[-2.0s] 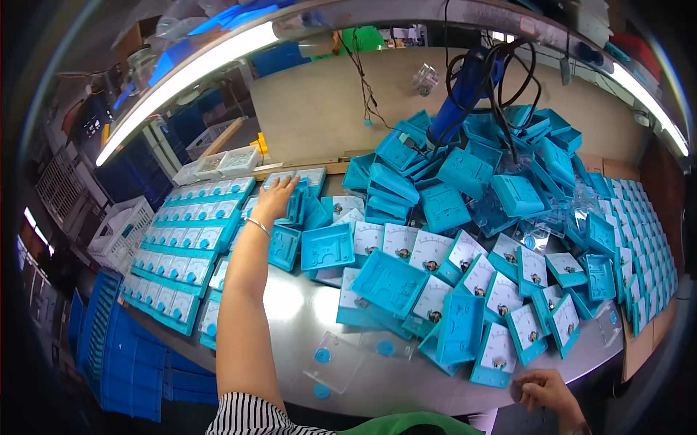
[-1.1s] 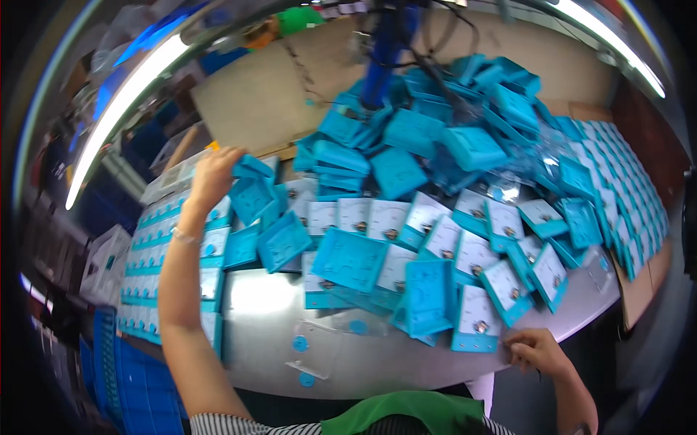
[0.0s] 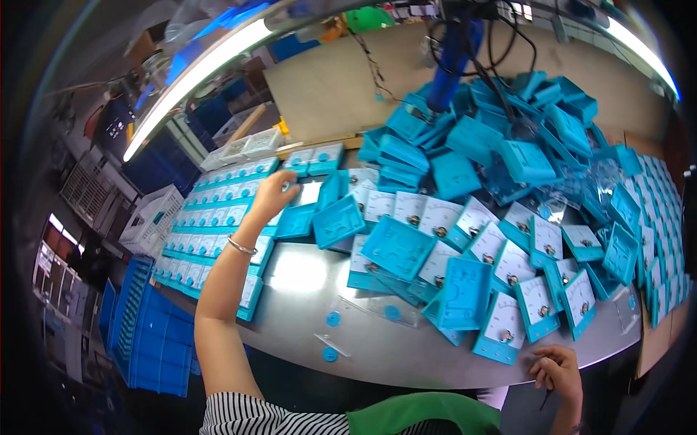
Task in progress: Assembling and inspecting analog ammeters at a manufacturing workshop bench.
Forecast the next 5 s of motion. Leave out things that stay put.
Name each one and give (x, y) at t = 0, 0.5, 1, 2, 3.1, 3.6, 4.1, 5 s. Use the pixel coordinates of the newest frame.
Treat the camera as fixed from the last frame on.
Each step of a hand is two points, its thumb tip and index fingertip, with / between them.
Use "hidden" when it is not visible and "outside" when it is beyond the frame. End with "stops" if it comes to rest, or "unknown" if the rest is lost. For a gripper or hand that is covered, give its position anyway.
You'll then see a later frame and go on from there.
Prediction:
teal ammeter with white dial: hidden hidden hidden (342, 230) (312, 275) (399, 378) (395, 388) (385, 387)
teal plastic back case: (339, 222) (339, 222) (331, 212) (421, 212) stops
teal plastic back case: (295, 222) (295, 222) (318, 173) (489, 203) stops
small black screwdriver: (546, 398) (545, 395) (545, 392) (525, 408) hidden (445, 407) (382, 408) (392, 397)
left hand: (299, 189)/(296, 177) (313, 201)/(320, 193) (313, 196)/(311, 191) (318, 299)/(318, 290) (296, 290)/(300, 285) (373, 393)/(392, 370) (388, 401)/(399, 387) (380, 408)/(384, 392)
right hand: (542, 363)/(535, 357) (545, 357)/(539, 350) (538, 357)/(532, 351) (522, 374)/(516, 364) (402, 358)/(395, 345) (416, 369)/(414, 367) (427, 373)/(409, 361) (408, 354)/(398, 331)

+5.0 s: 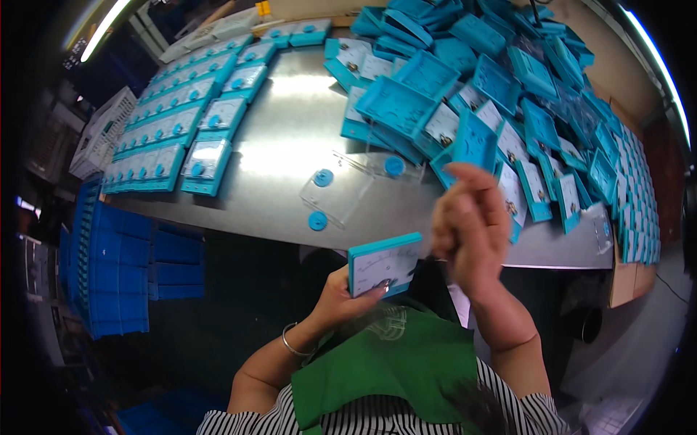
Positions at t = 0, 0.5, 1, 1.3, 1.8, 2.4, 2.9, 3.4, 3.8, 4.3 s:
teal ammeter with white dial: (384, 265) (305, 238) (394, 280) (400, 281) (348, 284) (356, 271) (395, 269) (389, 269) (390, 274) (393, 278)
clear cover with blue knob: (335, 189) (365, 205) (386, 229) (395, 226) (392, 224) (388, 236) (395, 251) (389, 260) (390, 264) (394, 268)
small black screwdriver: (427, 257) hidden hidden hidden (484, 242) hidden hidden hidden hidden hidden
left hand: (380, 294)/(383, 273) (309, 259)/(317, 242) (372, 297)/(388, 282) (381, 296)/(395, 281) (344, 312)/(348, 294) (320, 267)/(351, 261) (345, 251)/(388, 254) (381, 289)/(390, 264) (375, 298)/(387, 273) (381, 302)/(391, 280)
right hand: (450, 192)/(435, 165) (381, 236)/(368, 223) (400, 227)/(392, 199) (408, 257)/(406, 211) (405, 255)/(402, 214) (408, 264)/(401, 225) (411, 280)/(406, 245) (409, 295)/(400, 258) (394, 299)/(389, 286) (397, 303)/(394, 293)

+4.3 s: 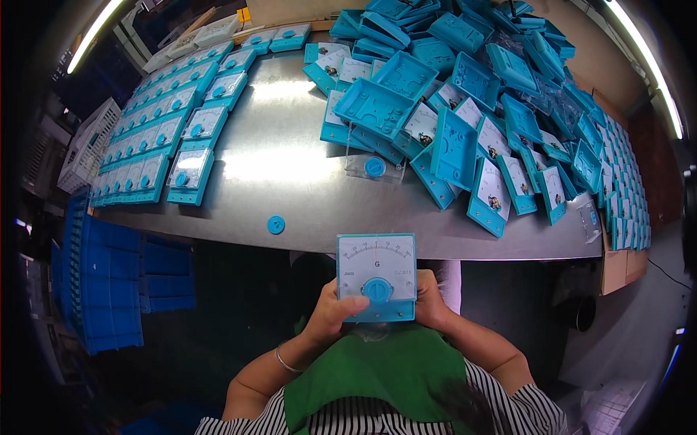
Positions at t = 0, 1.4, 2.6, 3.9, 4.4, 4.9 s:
teal ammeter with white dial: (377, 277) (311, 271) (329, 252) (315, 251) (319, 247) (325, 210)
clear cover with blue knob: (377, 268) (279, 260) (312, 253) (300, 244) (307, 240) (313, 212)
teal plastic back case: (454, 149) (386, 223) (360, 255) (350, 256) (355, 254) (348, 200)
small black screwdriver: hidden hidden hidden (438, 276) (467, 290) (411, 240)
left hand: (365, 302)/(375, 280) (299, 292)/(295, 222) (357, 294)/(322, 217) (327, 268)/(333, 204) (329, 261)/(338, 201) (362, 251)/(325, 194)
right hand: (382, 302)/(380, 292) (427, 213)/(416, 205) (372, 311)/(378, 238) (536, 262)/(520, 270) (583, 289)/(561, 292) (350, 240)/(357, 178)

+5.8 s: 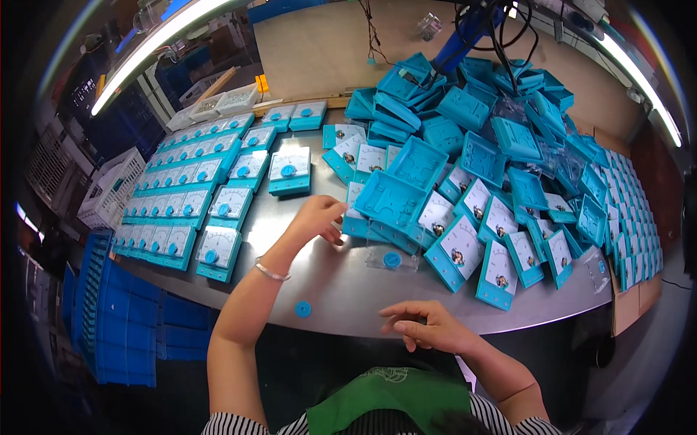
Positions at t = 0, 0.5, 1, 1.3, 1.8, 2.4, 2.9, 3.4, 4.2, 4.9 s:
teal ammeter with white dial: (356, 211) (307, 225) (395, 336) (397, 338) (410, 342) (387, 353) (337, 309) (334, 323) (385, 344) (403, 353)
clear cover with blue knob: (392, 251) (392, 251) (392, 251) (392, 251) (392, 251) (388, 246) (399, 309) (396, 309) (389, 325) (403, 335)
small black screwdriver: (407, 319) (412, 331) (417, 346) (417, 346) (434, 346) (471, 276) hidden hidden hidden hidden
left hand: (341, 207)/(339, 209) (295, 235)/(303, 223) (390, 343)/(394, 326) (392, 345)/(394, 329) (405, 355)/(404, 337) (385, 368)/(386, 349) (337, 321)/(337, 303) (326, 331)/(327, 315) (348, 331)/(381, 328) (359, 336)/(396, 336)
right hand: (396, 326)/(382, 313) (443, 319)/(423, 305) (465, 302)/(456, 283) (465, 303)/(456, 287) (454, 285)/(441, 275) (408, 270)/(393, 229) (413, 333)/(397, 300) (411, 332)/(400, 300) (402, 349)/(391, 314) (416, 360)/(404, 329)

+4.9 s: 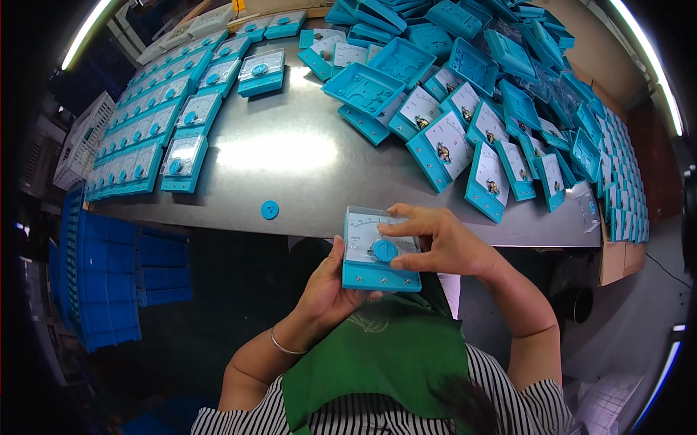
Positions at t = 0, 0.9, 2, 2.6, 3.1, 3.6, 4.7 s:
teal ammeter with white dial: (382, 252) (376, 257) (379, 256) (389, 259) (395, 264) (376, 247) (283, 249)
clear cover with blue knob: (382, 236) (374, 246) (377, 246) (389, 249) (397, 254) (377, 238) (251, 245)
teal plastic back case: (364, 89) (364, 89) (364, 89) (364, 89) (364, 89) (364, 89) (345, 194)
left hand: (332, 238)/(374, 241) (359, 276)/(373, 256) (367, 272)/(377, 255) (373, 273)/(385, 259) (383, 276)/(390, 263) (365, 268)/(372, 242) (268, 280)/(259, 206)
right hand: (398, 268)/(383, 229) (382, 282)/(376, 270) (397, 281)/(404, 232) (390, 282)/(387, 272) (395, 287)/(392, 277) (412, 263)/(401, 263) (379, 190)/(382, 166)

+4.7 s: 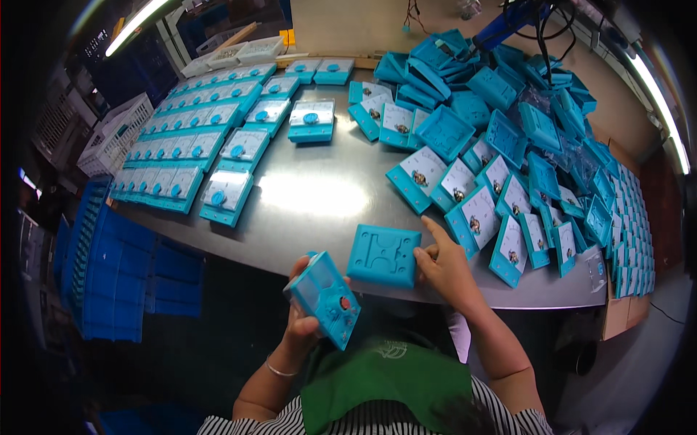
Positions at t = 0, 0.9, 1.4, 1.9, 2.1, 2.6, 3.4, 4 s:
teal ammeter with white dial: (325, 300) (332, 291) (346, 299) (360, 304) (363, 308) (388, 305) (304, 153) (293, 120)
clear cover with blue knob: (296, 294) (319, 292) (336, 300) (350, 302) (353, 306) (377, 306) (305, 144) (295, 114)
teal plastic back case: (384, 256) (359, 296) (371, 302) (385, 311) (388, 313) (403, 299) (316, 175) (288, 138)
left hand: (312, 328)/(303, 256) (351, 338)/(325, 257) (363, 346)/(341, 274) (375, 352)/(358, 276) (378, 357)/(361, 280) (396, 341)/(391, 285) (321, 186)/(319, 145) (361, 122)/(352, 110)
right hand: (415, 255)/(418, 232) (375, 348)/(378, 276) (383, 351)/(385, 282) (390, 361)/(404, 292) (389, 363)/(404, 295) (398, 341)/(410, 290) (393, 273)/(380, 252) (418, 289)/(404, 273)

